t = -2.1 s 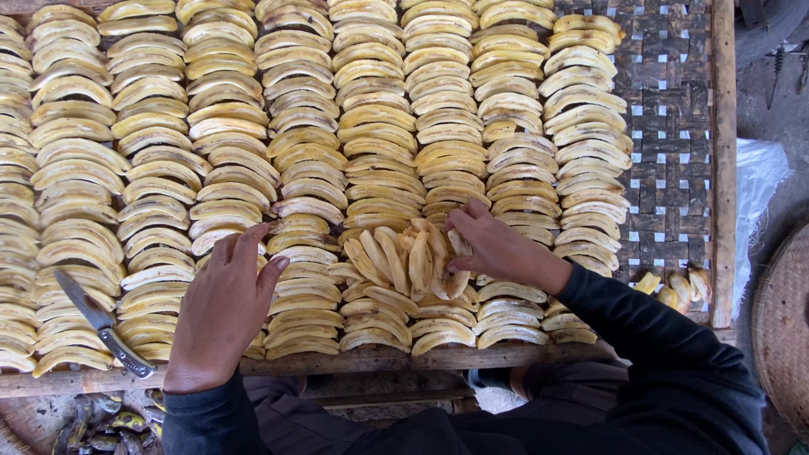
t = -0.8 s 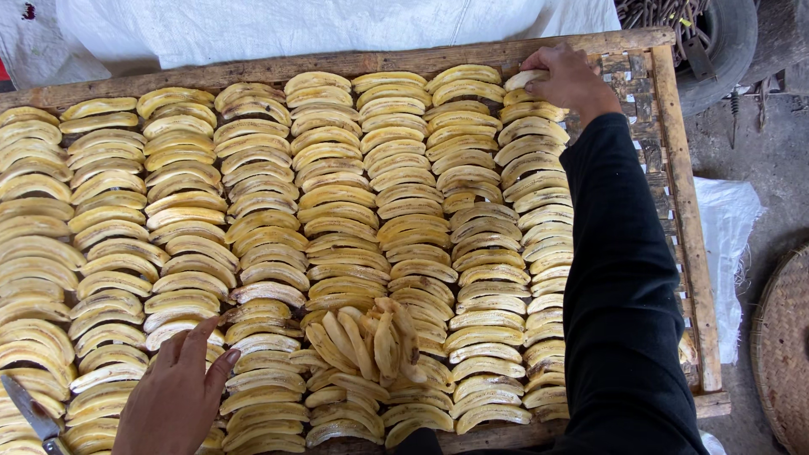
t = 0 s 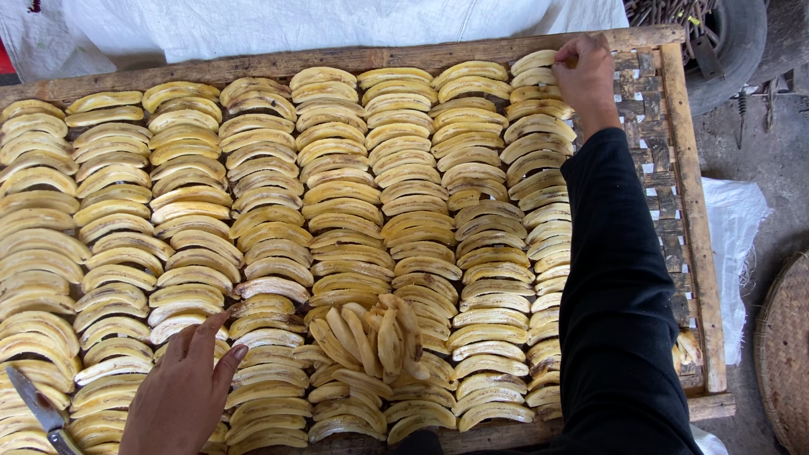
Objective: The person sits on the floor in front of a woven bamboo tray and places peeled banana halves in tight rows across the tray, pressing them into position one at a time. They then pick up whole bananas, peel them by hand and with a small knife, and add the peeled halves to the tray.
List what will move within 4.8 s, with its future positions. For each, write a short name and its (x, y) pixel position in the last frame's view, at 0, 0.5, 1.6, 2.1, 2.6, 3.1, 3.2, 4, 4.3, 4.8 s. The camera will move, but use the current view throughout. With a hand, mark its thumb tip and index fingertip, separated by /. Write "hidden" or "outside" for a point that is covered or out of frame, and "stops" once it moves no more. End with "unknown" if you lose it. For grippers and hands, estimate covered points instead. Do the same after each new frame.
brown-spotted banana half: hidden hidden hidden (575, 349) (552, 309) (510, 329) stops
small yellow banana piece: hidden hidden (615, 332) (615, 332) (615, 332) (615, 332) (615, 332) (615, 332) (606, 320) (593, 302)
browned banana half: hidden hidden hidden hidden hidden hidden hidden (630, 297) (517, 290) (517, 290)
left hand: (239, 349)/(217, 316) (252, 343)/(230, 309) (293, 315)/(276, 277) (292, 311)/(276, 274) (302, 311)/(287, 272) stops
right hand: (552, 58)/(557, 51) (509, 114)/(510, 110) (593, 282)/(595, 253) (575, 349)/(561, 328) (546, 304)/(547, 271) (606, 326)/(642, 290) (595, 326)/(635, 283) (611, 306)/(627, 282) (552, 294)/(569, 267) (589, 296)/(596, 290)

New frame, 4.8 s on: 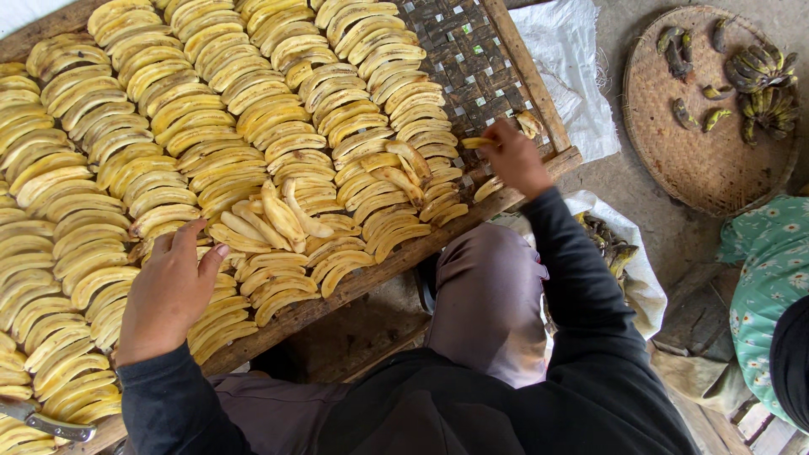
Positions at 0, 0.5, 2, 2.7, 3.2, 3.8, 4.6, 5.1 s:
small yellow banana piece: (478, 143) (512, 172) stops
bruised banana piece: (528, 124) (528, 124) (552, 129) (470, 188) hidden hidden (469, 192) (469, 192)
browned banana half: (411, 157) (411, 157) (411, 157) (411, 157) (408, 153) (407, 151) (506, 165) (499, 172)
right hand: (483, 146)/(488, 139) (521, 167)/(528, 156) (548, 135)/(543, 123) (473, 207)/(466, 190) (426, 174)/(428, 151) (410, 164)/(415, 140) (508, 173)/(512, 155) (499, 183)/(501, 167)

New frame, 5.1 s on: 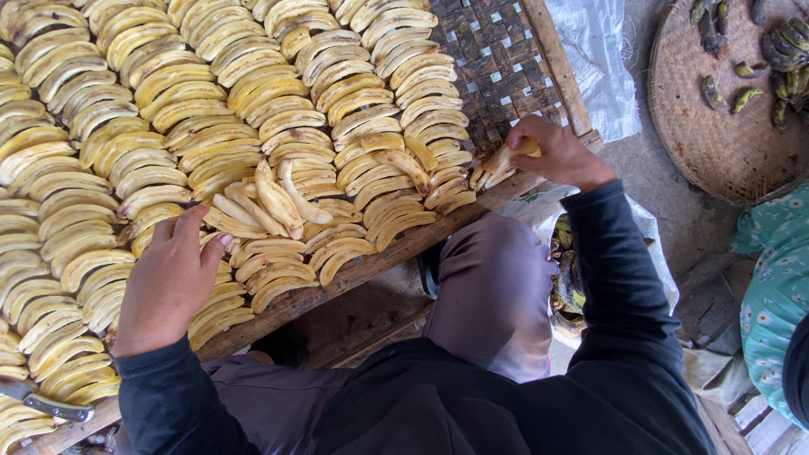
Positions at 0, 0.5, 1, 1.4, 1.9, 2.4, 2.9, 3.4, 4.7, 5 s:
browned banana half: (511, 153) (511, 148) (511, 148) (511, 145) (509, 149) (509, 149) (509, 149) (487, 150) hidden (492, 142)
short yellow banana slice: (421, 152) (421, 152) (421, 152) (421, 152) (421, 152) (421, 152) (421, 152) (421, 152) hidden (557, 125)
right hand: (510, 165)/(512, 148) (512, 166)/(509, 134) (513, 161)/(516, 138) (513, 148)/(514, 129) (578, 110)/(585, 103) (543, 139)/(549, 119) (546, 139)/(546, 118) (489, 150)/(479, 152) (453, 135)/(458, 132) (559, 126)/(557, 120)

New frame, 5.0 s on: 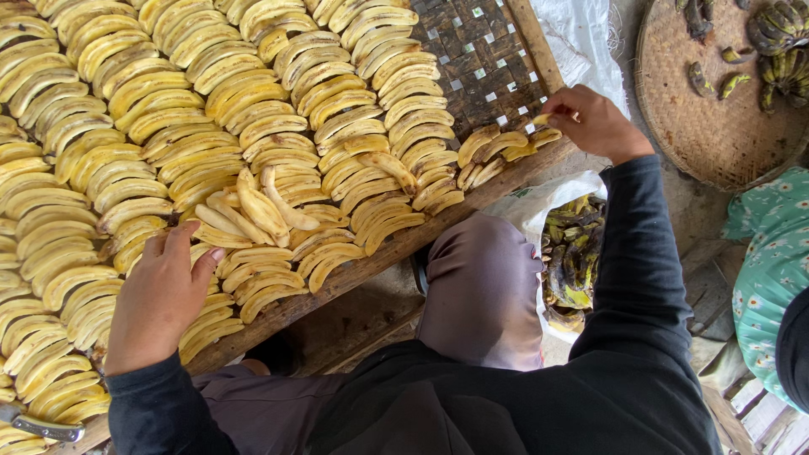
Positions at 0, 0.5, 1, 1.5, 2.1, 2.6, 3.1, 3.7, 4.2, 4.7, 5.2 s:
brown-spotted banana half: (393, 168) (393, 168) (393, 168) (393, 168) (393, 168) (393, 168) (385, 152) (481, 114) (475, 126) (482, 122) (482, 122)
short yellow banana slice: (367, 144) (367, 144) (365, 144) (392, 125) (526, 123) (533, 123) stops
pale banana slice: hidden hidden hidden hidden hidden hidden hidden (398, 168) (398, 168) (387, 182) (489, 102)
right hand: (547, 120)/(545, 114) (547, 116)/(543, 114) (367, 155)/(360, 131) (389, 139)/(382, 128) (518, 125)/(515, 117) (428, 154)/(430, 135) (394, 163)/(394, 137) (500, 116)/(505, 107) (484, 127)/(485, 119) (396, 183)/(391, 166) (501, 96)/(493, 90)

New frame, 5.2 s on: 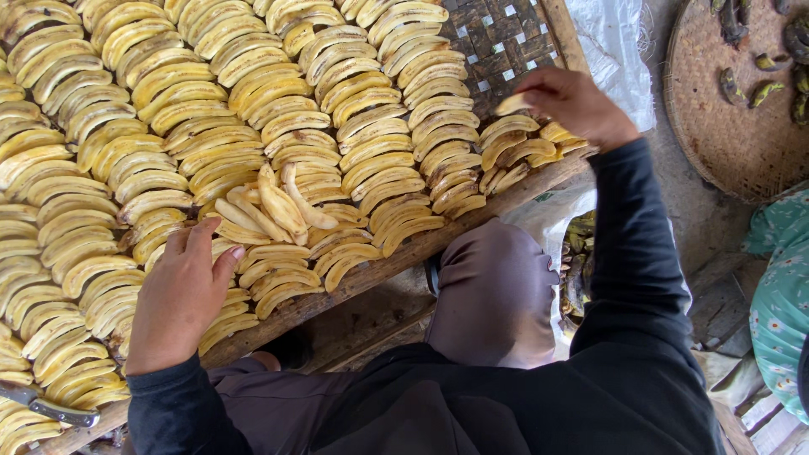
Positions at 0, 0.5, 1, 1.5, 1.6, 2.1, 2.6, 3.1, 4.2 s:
pale banana slice: (513, 104) (558, 110) stops
peeled banana half: hidden hidden hidden hidden hidden (279, 195) (468, 89) (500, 110) (501, 101)
left hand: (238, 250)/(211, 221) (237, 249)/(209, 221) (239, 249)/(212, 222) (218, 234)/(200, 208) (214, 232)/(192, 207) (219, 238)/(185, 211) (212, 245)/(181, 217) (220, 236)/(191, 206) (193, 246)/(161, 220)
right hand: (526, 98)/(517, 90) (562, 98)/(556, 93) (562, 102)/(558, 96) (413, 151)/(401, 131) (360, 206)/(334, 176) (313, 206)/(290, 158) (476, 81)/(471, 74) (499, 104)/(496, 100) (304, 186)/(316, 166)

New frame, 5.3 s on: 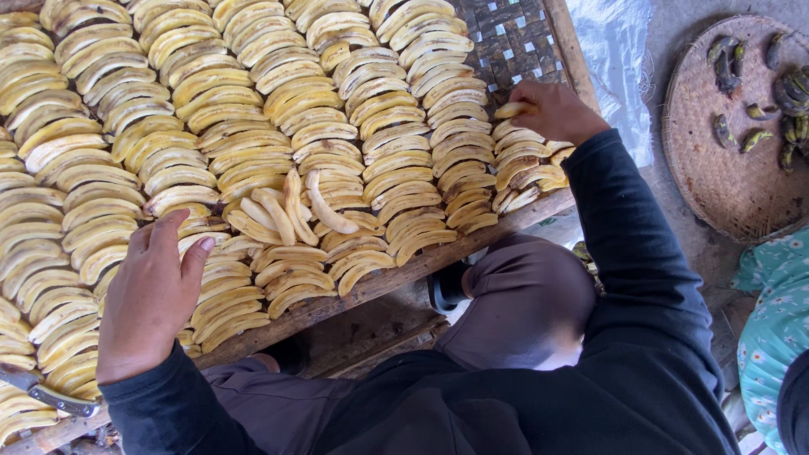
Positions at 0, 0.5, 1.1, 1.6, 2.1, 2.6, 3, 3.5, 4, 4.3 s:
peeled banana half: (513, 111) (534, 89) (521, 107) stops
pale curved banana half: (324, 207) (324, 207) (324, 207) (324, 207) (319, 191) (442, 113) (588, 97) (529, 89) (515, 92) (515, 92)
left hand: (209, 241)/(180, 214) (208, 241)/(181, 215) (216, 241)/(188, 212) (220, 238)/(189, 209) (225, 241)/(194, 213) (222, 243)/(191, 216) (215, 245)/(186, 217) (218, 244)/(191, 216) (227, 242)/(200, 214) (231, 238)/(203, 209)
right hand: (512, 123)/(516, 104) (546, 91)/(555, 82) (540, 115)/(544, 104) (372, 235)/(349, 218) (365, 222)/(342, 206) (464, 108)/(461, 97) (597, 96)/(596, 85) (540, 89)/(539, 79) (533, 73)/(525, 58) (366, 183)/(337, 166)

